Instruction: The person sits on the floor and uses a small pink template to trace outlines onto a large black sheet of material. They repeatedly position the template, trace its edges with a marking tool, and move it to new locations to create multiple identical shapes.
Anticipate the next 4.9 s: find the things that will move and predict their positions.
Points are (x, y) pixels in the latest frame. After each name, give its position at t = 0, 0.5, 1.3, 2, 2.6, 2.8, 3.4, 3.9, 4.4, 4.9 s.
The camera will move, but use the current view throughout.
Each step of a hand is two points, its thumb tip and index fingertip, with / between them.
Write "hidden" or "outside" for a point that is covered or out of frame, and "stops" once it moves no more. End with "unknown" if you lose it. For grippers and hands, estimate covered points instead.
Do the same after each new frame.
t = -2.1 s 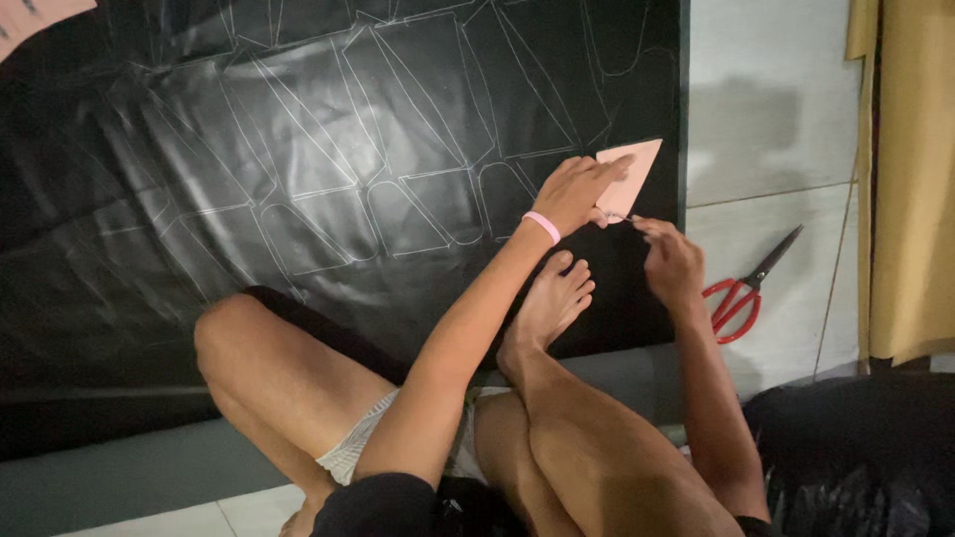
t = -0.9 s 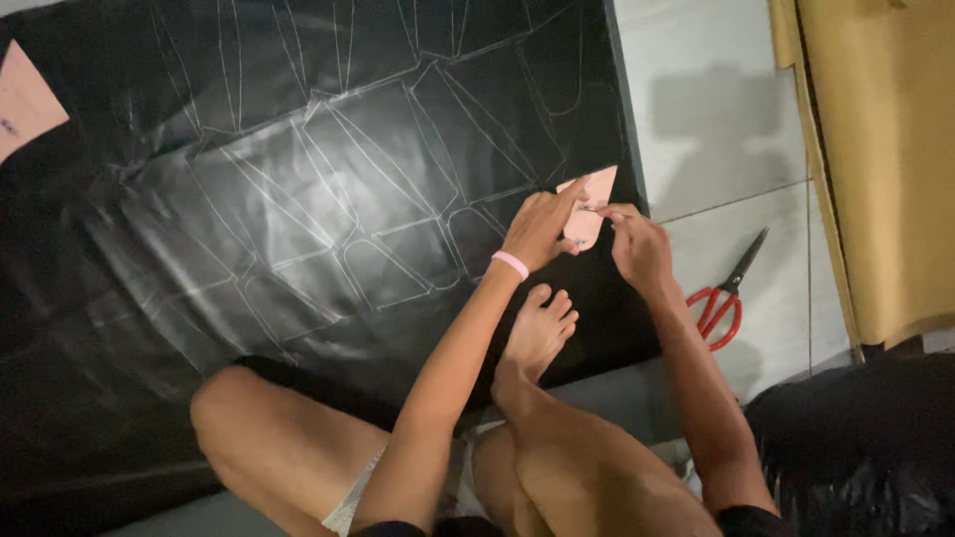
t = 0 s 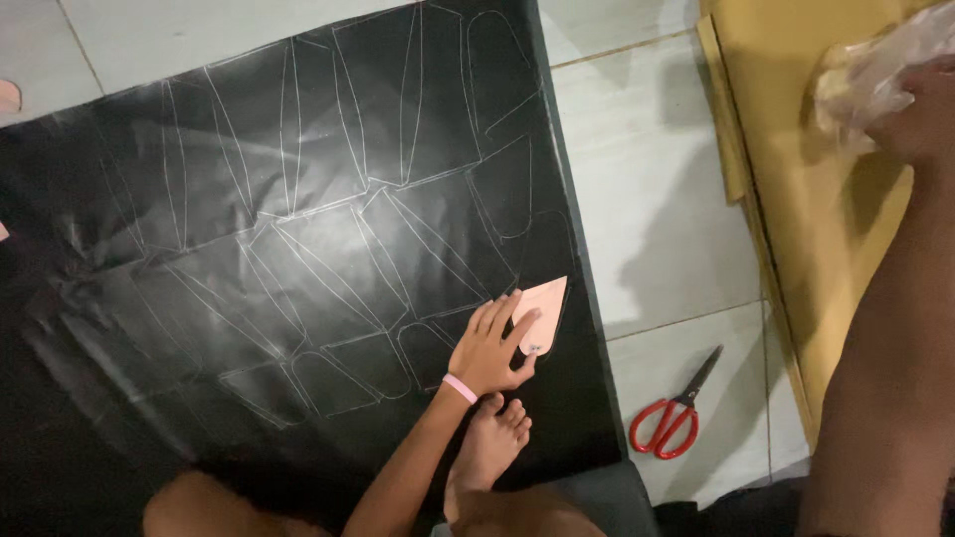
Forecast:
small pink template with rounded tip: (540, 313) (539, 305) (415, 322) (196, 433) (111, 477) (126, 476) (34, 517) stops
left hand: (531, 353)/(536, 310) (533, 348)/(534, 300) (412, 320)/(390, 311) (216, 413)/(207, 417) (134, 455)/(125, 467) (153, 458)/(146, 467) (148, 495)/(106, 499) outside outside (65, 449)/(52, 425)
right hand: (873, 52)/(878, 52) (874, 59)/(880, 53) outside (524, 417)/(525, 401) (543, 448)/(542, 428) (546, 455)/(543, 434) (545, 457)/(547, 443) (537, 433)/(547, 418) (379, 492)/(363, 467) (402, 491)/(399, 465)

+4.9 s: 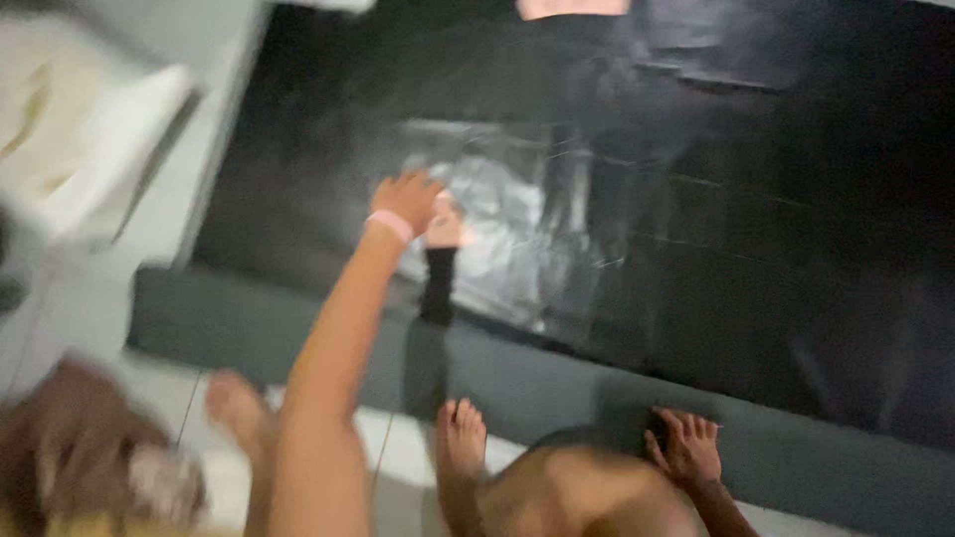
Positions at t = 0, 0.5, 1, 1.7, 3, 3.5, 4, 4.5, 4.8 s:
small pink template with rounded tip: (446, 222) (460, 231) (403, 229) (361, 251) (352, 241) (271, 211) stops
large black sheet with rolled gray end: (582, 201) (582, 201) (553, 214) (539, 212) (470, 216) (399, 155) (399, 155) (509, 211) (508, 222)
left hand: (431, 215)/(439, 192) (459, 277)/(465, 232) (402, 278)/(432, 253) (387, 272)/(400, 247) (370, 277)/(388, 253) (296, 248)/(310, 233) (295, 257)/(309, 244) (294, 245)/(309, 229) (290, 236)/(310, 221)
right hand: (646, 430)/(658, 401) (653, 439)/(664, 412) (642, 402)/(685, 393) (502, 352)/(547, 337) (500, 362)/(532, 351) (461, 449)/(443, 436) (434, 485)/(440, 475) (525, 400)/(513, 424) (521, 416)/(518, 426)

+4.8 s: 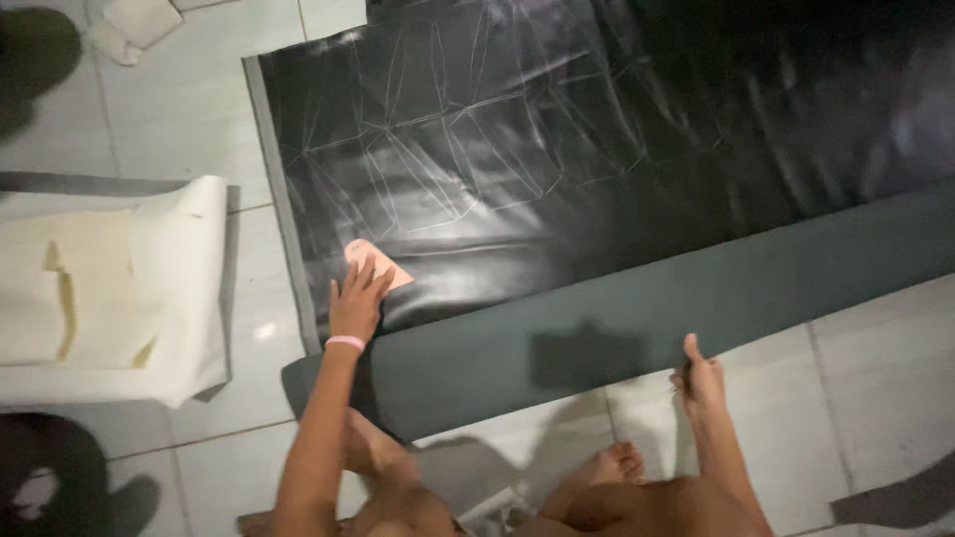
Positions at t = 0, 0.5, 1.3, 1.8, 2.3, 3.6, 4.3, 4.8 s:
small pink template with rounded tip: (376, 265) (375, 259) (379, 289) (384, 290) (372, 289) (387, 284) (397, 284) (377, 289)
large black sheet with rolled gray end: (597, 164) (570, 164) (432, 219) stops
left hand: (380, 291)/(392, 267) (374, 289)/(390, 266) (369, 320)/(374, 301) (353, 309)/(346, 289) (350, 311)/(348, 287) (390, 308)/(394, 281) (403, 309)/(418, 282) (377, 310)/(386, 296)
right hand: (688, 330)/(684, 342) (677, 371)/(681, 407) (524, 284)/(534, 265) (398, 315)/(401, 283) (392, 314)/(395, 283) (382, 261)/(375, 255) (369, 293)/(362, 287) (412, 315)/(397, 305)

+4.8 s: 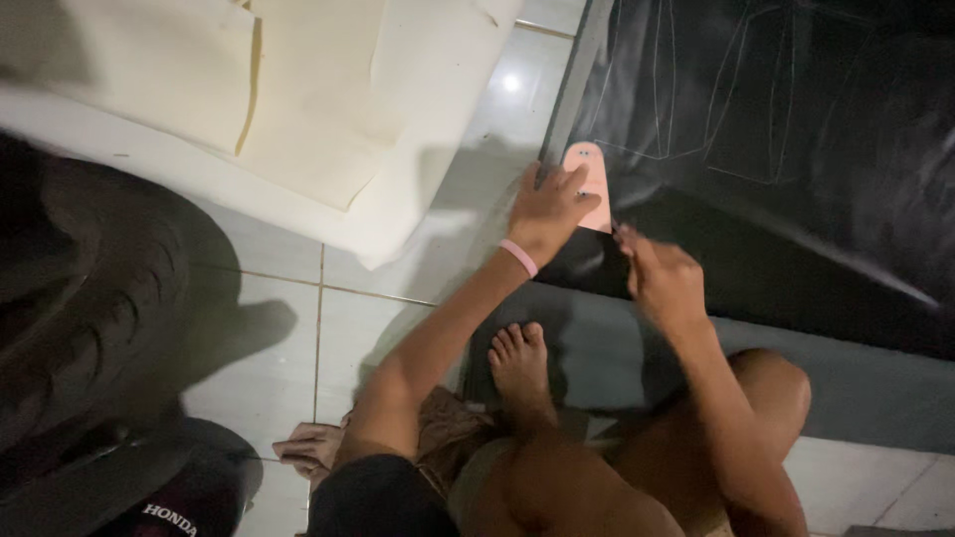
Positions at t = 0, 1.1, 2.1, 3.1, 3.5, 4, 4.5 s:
small pink template with rounded tip: (586, 186) (585, 185) (585, 183) (640, 205) (640, 198) stops
thin marking pen: (618, 234) (597, 200) (603, 157) hidden hidden hidden hidden
left hand: (575, 211)/(592, 200) (569, 216)/(583, 208) (578, 205)/(586, 202) (600, 214)/(598, 182) (594, 215)/(611, 187) (594, 214)/(612, 186) (603, 214)/(612, 185)
right hand: (635, 248)/(625, 230) (621, 212)/(611, 205) (618, 159)/(607, 157) (638, 256)/(681, 217) (641, 246)/(668, 208) stops

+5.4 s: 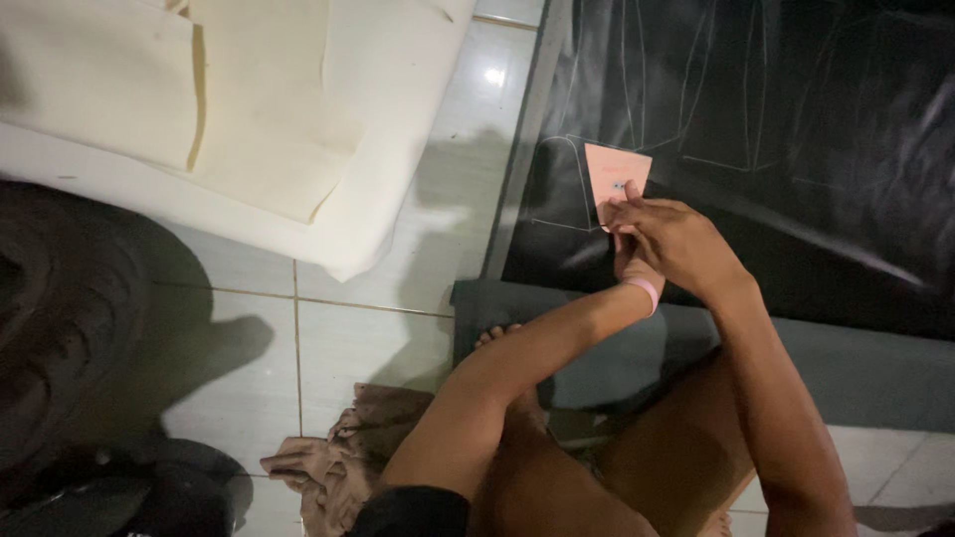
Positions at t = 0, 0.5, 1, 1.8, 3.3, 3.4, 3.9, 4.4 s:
small pink template with rounded tip: (616, 182) (600, 181) (609, 177) (604, 192) (559, 162) (579, 181) (661, 221) (647, 203)
thin marking pen: (612, 227) (598, 140) (663, 163) (644, 231) hidden hidden hidden hidden
left hand: (616, 222)/(630, 195) (610, 223)/(632, 202) (632, 214)/(627, 200) (596, 230)/(618, 191) (569, 162)/(552, 150) (582, 170)/(571, 160) (594, 232)/(594, 206) (601, 211)/(622, 188)
right hand: (625, 229)/(617, 220) (612, 178)/(607, 146) (687, 177)/(680, 165) (662, 254)/(654, 241) (905, 435)/(884, 419) (935, 458)/(914, 438) (658, 281)/(700, 230) (647, 237)/(674, 192)

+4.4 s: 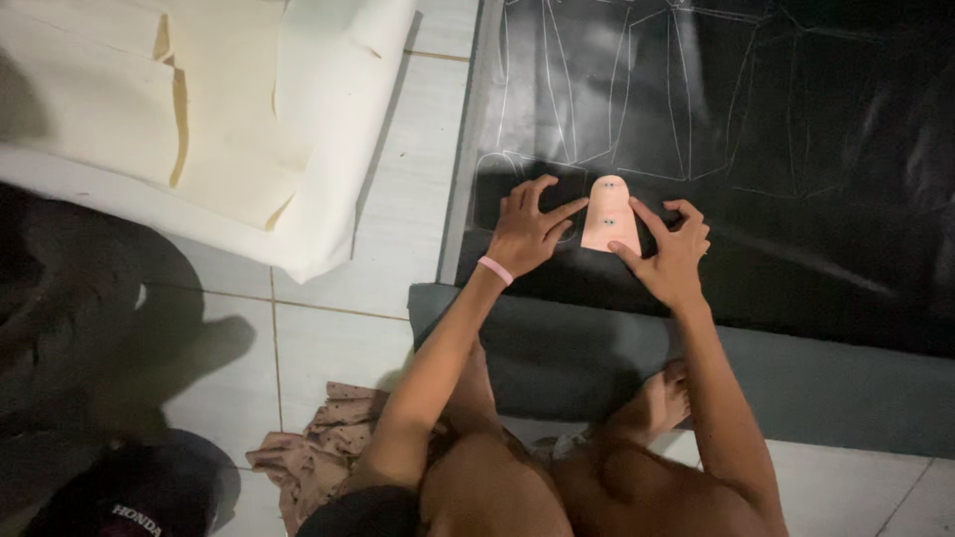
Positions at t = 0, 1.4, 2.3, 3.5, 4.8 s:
small pink template with rounded tip: (610, 216) (611, 208) (621, 211) (619, 215) (677, 230)
thin marking pen: hidden hidden (650, 217) (629, 221) hidden
left hand: (567, 225)/(585, 202) (602, 240)/(624, 216) (624, 237)/(627, 223) (597, 240)/(609, 238) (648, 258)/(639, 209)
right hand: (612, 249)/(636, 206) (645, 224)/(634, 205) (671, 242)/(654, 221) (657, 225)/(644, 225) (679, 260)/(710, 228)

